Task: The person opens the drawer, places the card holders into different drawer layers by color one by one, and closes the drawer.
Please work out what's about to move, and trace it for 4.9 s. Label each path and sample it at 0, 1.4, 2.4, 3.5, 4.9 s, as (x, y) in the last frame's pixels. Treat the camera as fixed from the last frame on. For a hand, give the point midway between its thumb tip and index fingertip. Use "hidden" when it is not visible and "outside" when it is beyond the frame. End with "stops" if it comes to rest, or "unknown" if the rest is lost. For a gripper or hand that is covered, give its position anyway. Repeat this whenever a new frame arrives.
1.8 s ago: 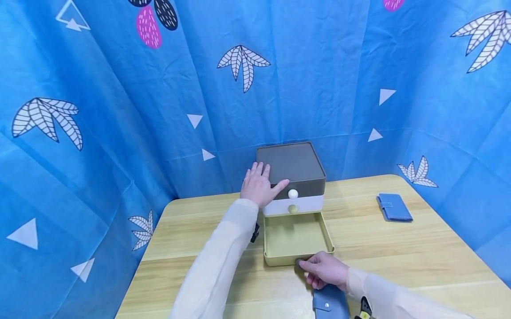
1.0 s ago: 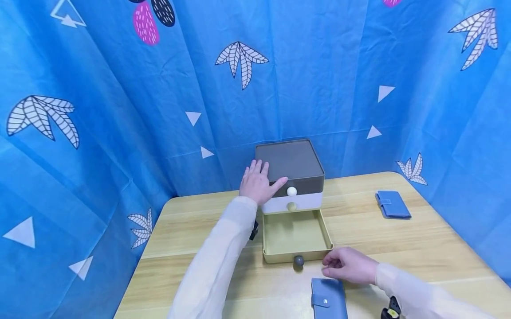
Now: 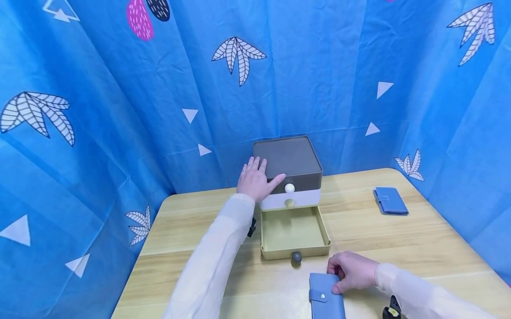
blue card holder with snap: (327, 297) (318, 287) (310, 287) (305, 256) (283, 229)
right hand: (330, 286) (311, 270) (307, 282) (303, 249) (280, 223)

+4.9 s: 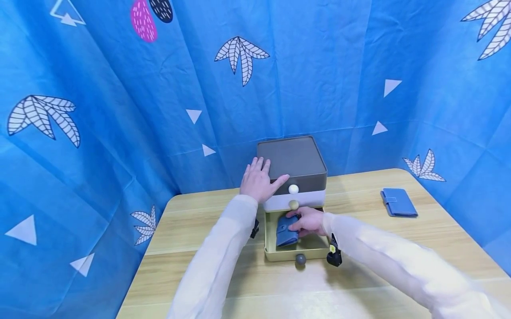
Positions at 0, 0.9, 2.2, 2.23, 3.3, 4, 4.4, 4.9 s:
blue card holder with strap: (399, 202) (399, 202) (399, 202) (399, 202) (399, 202) (396, 201) (394, 201) (389, 202)
right hand: (285, 224) (279, 230) (281, 228) (282, 228) (379, 193) (401, 196) (396, 198) (389, 203)

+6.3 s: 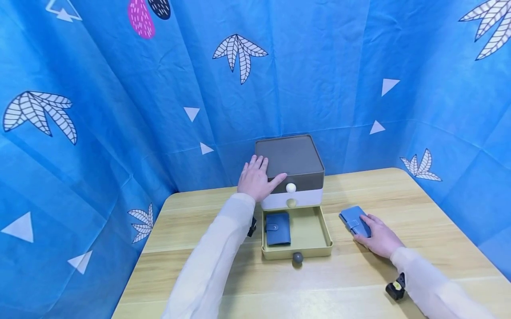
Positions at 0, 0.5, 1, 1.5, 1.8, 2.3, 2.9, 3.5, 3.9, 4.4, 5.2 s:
blue card holder with strap: (356, 222) (357, 224) (357, 224) (356, 224) (357, 224) (360, 227) (361, 227) (357, 220) (350, 213) (336, 216) (311, 222)
right hand: (356, 226) (356, 216) (355, 219) (354, 222) (354, 222) (355, 222) (363, 222) (360, 216) (354, 210) (339, 213) (310, 217)

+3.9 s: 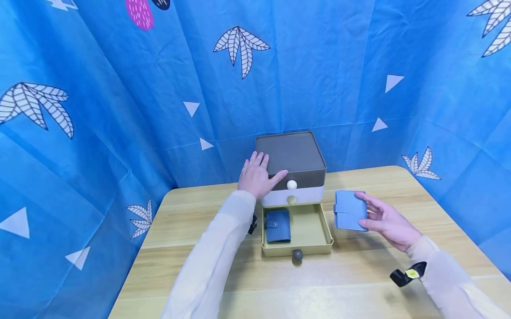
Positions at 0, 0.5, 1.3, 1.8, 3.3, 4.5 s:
blue card holder with strap: (351, 211) (334, 215) (306, 222) (301, 226) (302, 234) (324, 227)
right hand: (356, 208) (341, 211) (311, 215) (301, 218) (304, 230) (303, 240)

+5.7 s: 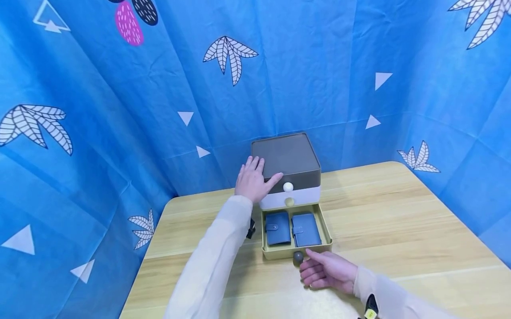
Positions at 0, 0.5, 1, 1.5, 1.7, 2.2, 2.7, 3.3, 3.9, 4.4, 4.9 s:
yellow-green drawer with dark knob: (295, 235) (295, 235) (295, 234) (294, 233) (295, 232) (294, 228) (293, 223) (291, 217) (290, 213) (290, 213) hidden
right hand: (300, 262) (296, 262) (293, 261) (291, 258) (291, 256) (291, 246) (288, 234) (286, 223) (285, 217) (285, 216) unknown

